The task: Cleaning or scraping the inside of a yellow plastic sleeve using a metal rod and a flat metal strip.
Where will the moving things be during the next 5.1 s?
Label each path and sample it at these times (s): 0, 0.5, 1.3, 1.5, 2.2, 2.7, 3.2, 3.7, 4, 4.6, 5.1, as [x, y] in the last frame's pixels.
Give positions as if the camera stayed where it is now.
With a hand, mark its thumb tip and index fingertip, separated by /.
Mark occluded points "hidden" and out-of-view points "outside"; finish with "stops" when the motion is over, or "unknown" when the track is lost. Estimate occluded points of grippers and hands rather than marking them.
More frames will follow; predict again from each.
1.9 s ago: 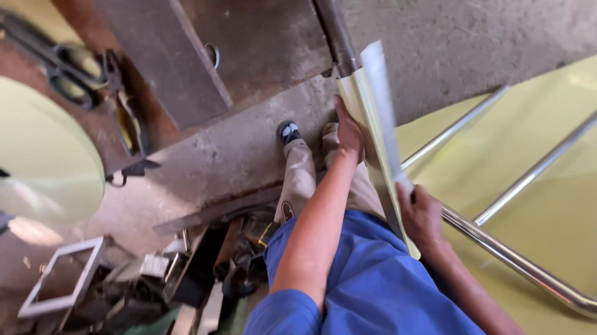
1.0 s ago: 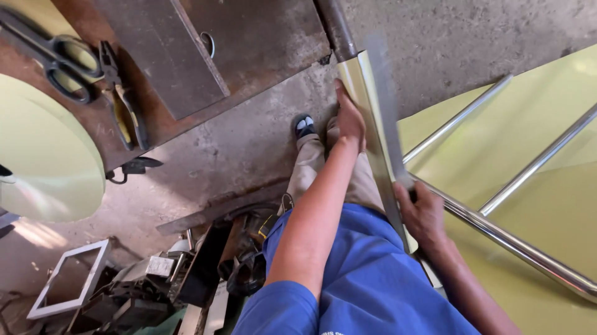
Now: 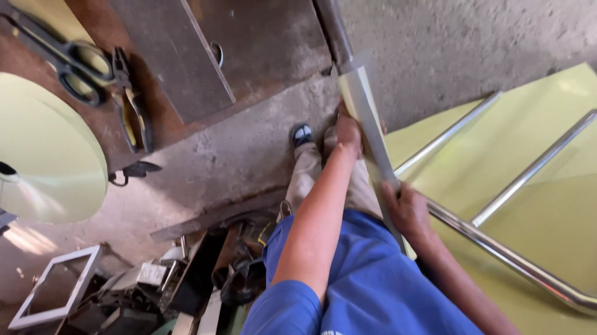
yellow tubular sleeve: [374, 166] [369, 161] [372, 173] [377, 158] [370, 165] [368, 164] [375, 167] [364, 153] stops
flat metal strip: [372, 128] [367, 120] [372, 133] [407, 100] [375, 122] [371, 120] [375, 130] [377, 116] [374, 116] [376, 114] [378, 111]
left hand: [342, 96]/[372, 106] [340, 100]/[372, 113] [336, 104]/[360, 104] [334, 110]/[357, 109] [329, 105]/[351, 106] [333, 102]/[368, 112] [338, 104]/[367, 109] [328, 117]/[330, 129] [59, 139]/outside [74, 131]/[34, 110] [315, 117]/[333, 134]
right hand: [403, 188]/[409, 199] [381, 185]/[394, 200] [397, 185]/[406, 198] [397, 180]/[410, 196] [383, 183]/[397, 198] [382, 181]/[396, 195] [385, 180]/[401, 192] [389, 178]/[408, 191] [383, 174]/[404, 185] [382, 171]/[400, 188] [381, 172]/[397, 187]

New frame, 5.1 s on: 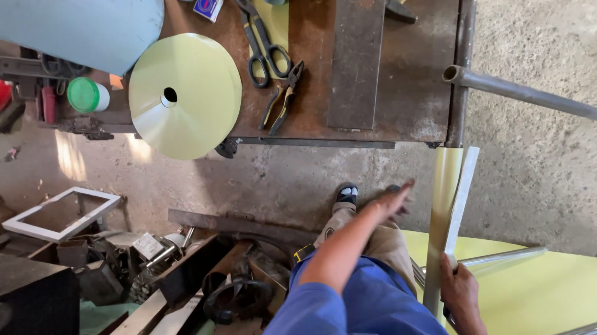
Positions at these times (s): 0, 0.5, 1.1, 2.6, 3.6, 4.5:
yellow tubular sleeve: [439, 229] [432, 237] [428, 246] [429, 247] [424, 235] [426, 238]
flat metal strip: [461, 205] [457, 208] [443, 215] [500, 214] [545, 220] [451, 203]
left hand: [410, 181]/[409, 202] [427, 197]/[435, 219] [421, 195]/[430, 211] [420, 189]/[423, 204] [409, 182]/[431, 203] [416, 186]/[437, 204]
right hand: [442, 255]/[445, 276] [437, 263]/[439, 282] [435, 269]/[439, 286] [455, 266]/[448, 280] [461, 260]/[457, 276] [440, 260]/[441, 277]

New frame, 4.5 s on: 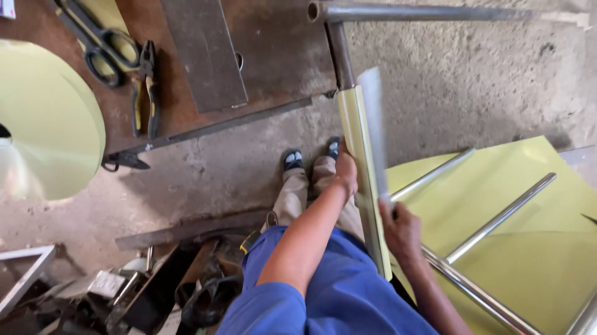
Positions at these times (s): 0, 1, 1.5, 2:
yellow tubular sleeve: [365, 182] [363, 183] [384, 221] [394, 238]
flat metal strip: [377, 138] [376, 150] [409, 190] hidden
left hand: [342, 132]/[367, 143] [341, 142]/[358, 139] [361, 170]/[379, 182] [395, 165]/[386, 177]
right hand: [382, 200]/[391, 214] [376, 202]/[385, 217] [381, 249]/[395, 244] [407, 283]/[415, 265]

